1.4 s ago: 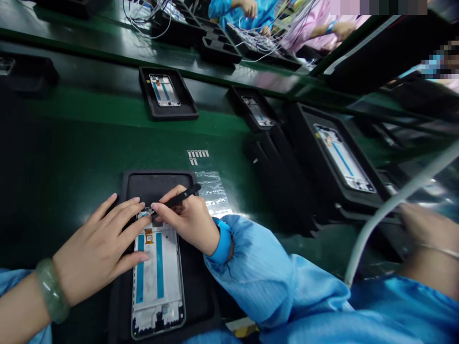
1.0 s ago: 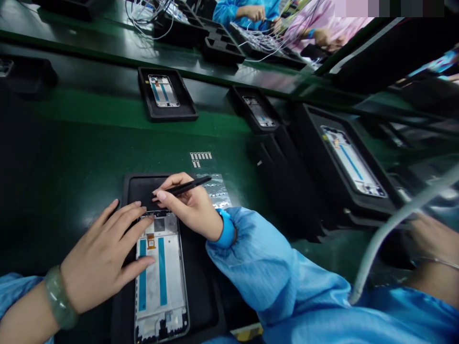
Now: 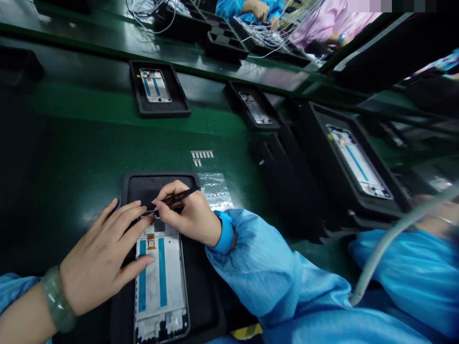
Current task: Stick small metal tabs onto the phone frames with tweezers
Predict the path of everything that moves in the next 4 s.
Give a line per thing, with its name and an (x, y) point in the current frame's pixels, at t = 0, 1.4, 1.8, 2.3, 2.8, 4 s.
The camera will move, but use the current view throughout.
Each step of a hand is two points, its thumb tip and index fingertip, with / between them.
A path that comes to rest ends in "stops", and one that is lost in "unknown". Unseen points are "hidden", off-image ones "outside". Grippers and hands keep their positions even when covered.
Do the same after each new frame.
black tweezers: (178, 198) (177, 197) (178, 197) (173, 205) (170, 195) (172, 176)
right hand: (158, 205)/(158, 201) (155, 205)/(157, 201) (155, 206)/(157, 202) (152, 210)/(153, 205) (150, 202)/(150, 201) (186, 178)/(180, 167)

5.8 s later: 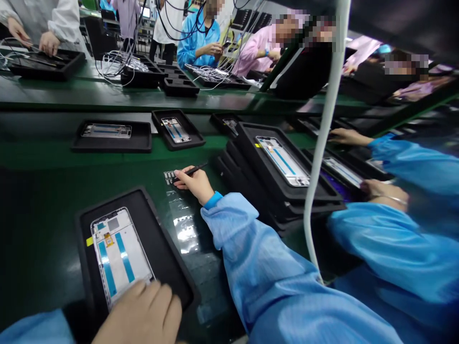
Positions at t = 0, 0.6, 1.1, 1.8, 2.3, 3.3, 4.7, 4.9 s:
black tweezers: (190, 172) (190, 171) (189, 171) (154, 190) (132, 195) (124, 198) (122, 184) (118, 188)
small metal tab: hidden hidden hidden (130, 213) (119, 215) (102, 218) hidden hidden
left hand: (178, 313)/(169, 307) (188, 230)/(182, 207) (188, 228)/(183, 209) (134, 221)/(136, 219) (117, 231)/(118, 235) (103, 252)/(102, 231) (105, 244)/(108, 225) (105, 245)/(106, 222)
right hand: (175, 172)/(180, 174) (176, 171)/(178, 173) (177, 171)/(178, 171) (124, 207)/(126, 195) (104, 221)/(100, 210) (101, 210)/(117, 203) (99, 190)/(111, 189) (97, 195)/(107, 191)

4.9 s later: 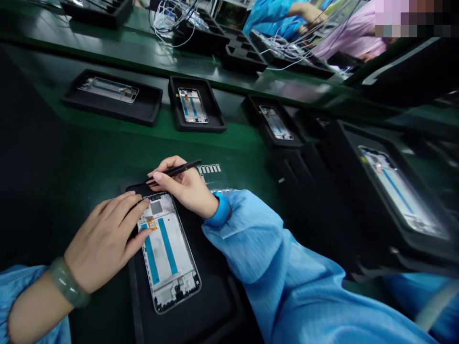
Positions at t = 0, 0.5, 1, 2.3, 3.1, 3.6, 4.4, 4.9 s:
black tweezers: (174, 172) (173, 180) (167, 185) (168, 182) (164, 181) (158, 177) (188, 161) (169, 173)
black tray with phone frame: (196, 104) (196, 104) (196, 104) (196, 104) (196, 104) (196, 104) (196, 104) (156, 95)
left hand: (147, 229)/(149, 203) (148, 229)/(149, 202) (148, 229)/(149, 203) (149, 230)/(150, 204) (148, 231)/(149, 204) (151, 231)/(150, 202) (151, 215)/(146, 195) (150, 124)/(147, 112)
right hand: (152, 175)/(159, 172) (151, 188)/(157, 182) (152, 190)/(152, 187) (149, 190)/(152, 185) (147, 189)/(149, 185) (146, 188)/(143, 184) (171, 160)/(166, 160) (173, 175)/(168, 171)

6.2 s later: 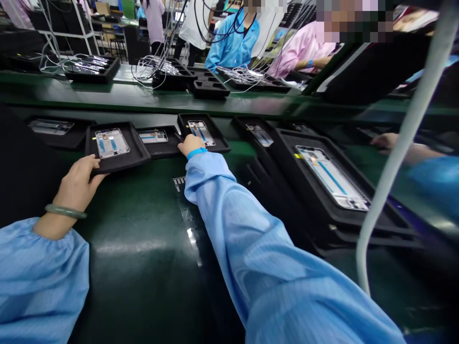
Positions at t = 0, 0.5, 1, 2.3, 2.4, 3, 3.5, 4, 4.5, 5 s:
black tweezers: (179, 137) (207, 142) (202, 177) (197, 178) (197, 178) (197, 177) (186, 188) (144, 191) (132, 199) (132, 200)
black tray with phone frame: (156, 140) (115, 130) stops
black tray with phone frame: (116, 146) hidden hidden (139, 266) stops
small metal tab: (177, 188) (177, 188) (177, 188) (177, 188) (177, 188) (175, 188) (154, 205) (114, 210) (111, 220) (112, 221)
right hand: (181, 145)/(186, 143) (198, 131)/(192, 151) (185, 180)/(191, 177) (180, 183)/(185, 181) (180, 182)/(185, 180) (183, 182)/(185, 180) (163, 197)/(167, 189) (123, 204)/(129, 198) (110, 211)/(122, 206) (109, 218)/(121, 210)

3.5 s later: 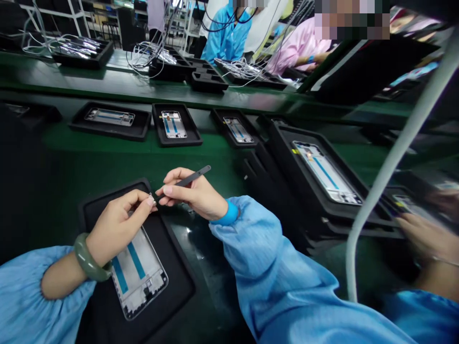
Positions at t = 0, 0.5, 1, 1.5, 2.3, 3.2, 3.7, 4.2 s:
black tweezers: (186, 181) (142, 184) (129, 192) (129, 193) (126, 187) (126, 196) (124, 196) (123, 198)
small metal tab: (153, 199) (110, 203) (107, 214) (108, 215) hidden hidden hidden hidden
left hand: (154, 198)/(154, 205) (103, 233)/(103, 215) (109, 244)/(107, 224) (110, 244)/(107, 224) (105, 241)/(113, 221) stops
right hand: (164, 190)/(166, 182) (120, 197)/(127, 191) (106, 205)/(119, 199) (105, 212)/(118, 203) (105, 199)/(115, 196) (110, 207)/(107, 203) stops

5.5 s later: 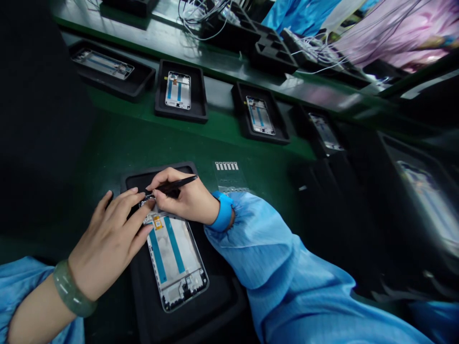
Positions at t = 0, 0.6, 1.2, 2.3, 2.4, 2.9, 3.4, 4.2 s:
black tweezers: (173, 185) (182, 173) (173, 180) (178, 183) (177, 185) (170, 177) (176, 181) (176, 178)
right hand: (157, 193)/(151, 189) (159, 184)/(163, 180) (154, 191)/(155, 185) (159, 193)/(158, 187) (158, 194)/(158, 188) (153, 187)/(155, 183) (160, 188)/(160, 185) (159, 187)/(162, 184)

